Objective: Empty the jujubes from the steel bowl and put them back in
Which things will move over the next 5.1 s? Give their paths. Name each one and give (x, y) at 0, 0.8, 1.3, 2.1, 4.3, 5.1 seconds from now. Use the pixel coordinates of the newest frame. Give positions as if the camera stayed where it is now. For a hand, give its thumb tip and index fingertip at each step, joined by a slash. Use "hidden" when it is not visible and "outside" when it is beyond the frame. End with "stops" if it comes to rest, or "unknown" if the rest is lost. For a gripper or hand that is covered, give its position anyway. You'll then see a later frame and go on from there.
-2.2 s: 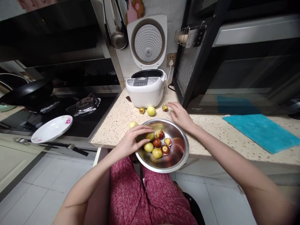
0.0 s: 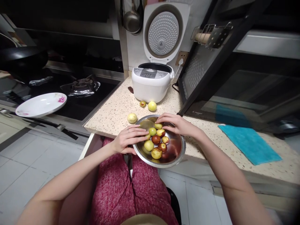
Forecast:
steel bowl: (159, 141) (158, 142) (157, 142) (158, 143) hidden (152, 137)
small yellow-brown jujube: (142, 104) (142, 104) (145, 110) (152, 124) stops
large pale yellow jujube: (132, 118) (132, 118) (132, 118) (132, 118) (132, 119) (142, 135)
left hand: (137, 156)/(149, 138) (138, 154)/(148, 137) (139, 152)/(147, 137) (136, 154)/(147, 136) (134, 123)/(135, 114) (142, 141)/(149, 130)
right hand: (162, 128)/(156, 126) (148, 107)/(143, 106) (141, 106)/(141, 107) (154, 128)/(150, 124) unknown

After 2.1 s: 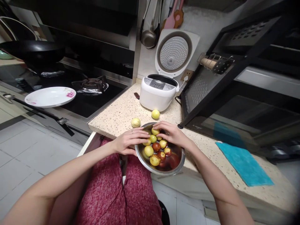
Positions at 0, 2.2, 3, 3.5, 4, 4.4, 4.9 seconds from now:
steel bowl: (160, 150) hidden (156, 143) stops
large pale yellow jujube: (136, 122) (137, 123) (144, 140) (147, 140) (146, 139) (146, 132) (146, 124)
large yellow-green jujube: (156, 114) (156, 114) (156, 114) (156, 114) (163, 118) (167, 116) (156, 133)
left hand: (138, 158)/(151, 142) (138, 128)/(140, 119) (146, 146)/(153, 136) (139, 145)/(152, 138) (133, 147)/(149, 137) unknown

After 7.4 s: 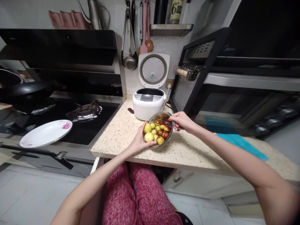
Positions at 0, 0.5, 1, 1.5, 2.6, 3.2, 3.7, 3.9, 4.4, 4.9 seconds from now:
steel bowl: (159, 130) (166, 127) (171, 124) (175, 122) (159, 159) (164, 163) (162, 164) (163, 163) stops
yellow-green jujube: hidden hidden hidden (149, 140) hidden (141, 140) (143, 143) (143, 144) (154, 144) (155, 148)
left hand: (156, 143)/(147, 121) (154, 142)/(148, 124) (151, 139)/(144, 122) (145, 136)/(138, 120) (135, 133)/(138, 129) (146, 141)/(144, 129) (149, 145)/(138, 124) (150, 146)/(142, 126) (141, 159)/(149, 154) (140, 157)/(150, 154)
right hand: (168, 120)/(174, 124) (171, 115)/(178, 117) (172, 112)/(179, 111) (179, 111)/(188, 112) (171, 146)/(179, 152) (153, 139)/(149, 137) (147, 148)/(140, 143) (148, 150)/(140, 144) (155, 150)/(149, 146) (158, 151)/(151, 147)

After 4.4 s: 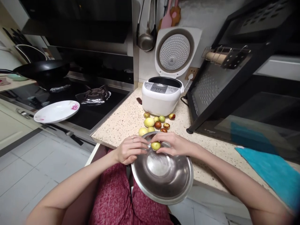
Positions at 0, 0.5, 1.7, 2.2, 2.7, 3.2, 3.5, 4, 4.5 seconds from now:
red mottled jujube: (164, 131) (164, 131) hidden (166, 147) (166, 155) (166, 157) stops
red and yellow jujube: (166, 126) (166, 126) (166, 126) (166, 126) (166, 126) (166, 126) (167, 127) (172, 126) (166, 148)
left hand: (136, 161)/(148, 156) (136, 159)/(149, 155) (136, 158)/(149, 155) (136, 157)/(150, 155) (135, 155)/(150, 154) stops
right hand: (156, 153)/(150, 146) (159, 155)/(153, 148) (166, 135)/(163, 132) (168, 153)/(163, 145) (166, 160)/(162, 156) (171, 129)/(166, 124) (167, 130)/(163, 126) (170, 128)/(167, 123) (166, 148)/(160, 146)

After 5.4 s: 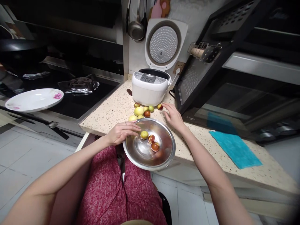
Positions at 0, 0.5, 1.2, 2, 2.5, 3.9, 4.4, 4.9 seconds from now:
steel bowl: (149, 144) (149, 144) (149, 144) (149, 145) (152, 145) (146, 151) (147, 151) (147, 148)
yellow jujube with red patch: (160, 107) (163, 111) (162, 112) (151, 133) (146, 130) stops
dark red jujube: (147, 114) (147, 114) (147, 114) (147, 114) (147, 114) (155, 118) (151, 132) (151, 149)
left hand: (127, 134)/(139, 137) (127, 134)/(139, 137) (128, 134)/(140, 136) (127, 135)/(140, 136) (130, 141)/(143, 139) (132, 174)/(136, 156) (134, 175)/(137, 158) (136, 170)/(140, 156)
right hand: (164, 112)/(160, 105) (163, 112)/(160, 104) (160, 113)/(158, 110) (152, 136)/(149, 134) (158, 115)/(154, 112) (155, 125)/(153, 118) (151, 142)/(147, 137) (156, 116)/(152, 108)

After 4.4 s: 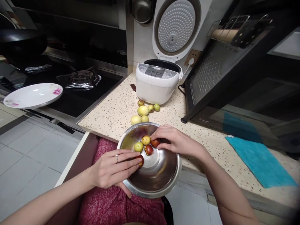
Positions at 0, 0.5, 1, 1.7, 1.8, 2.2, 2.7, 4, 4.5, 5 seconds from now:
steel bowl: (149, 160) (149, 153) (149, 152) (150, 151) (151, 149) (154, 143) stops
large pale yellow jujube: (136, 120) (136, 120) (136, 120) (136, 120) (136, 120) (136, 120) (136, 120) (126, 115) (126, 118) (124, 116)
dark red jujube: (155, 142) (153, 151) stops
green jujube: (157, 108) (157, 108) (157, 112) (162, 114) (164, 114) (158, 131) (159, 137) stops
left hand: (134, 189)/(138, 168) (136, 183)/(141, 167) (135, 191)/(142, 166) (131, 185)/(143, 160) (132, 182)/(143, 157) (131, 166)/(140, 147) (125, 152)/(137, 143) (130, 121)/(127, 111) (130, 124)/(126, 112) (128, 120)/(127, 110)
right hand: (155, 149)/(150, 143) (162, 117)/(157, 107) (162, 117)/(156, 107) (160, 118)/(157, 110) (162, 119)/(159, 112) (158, 134)/(156, 130) (157, 139)/(157, 137) (158, 127)/(158, 130) (163, 117)/(159, 116) (154, 113)/(153, 107)

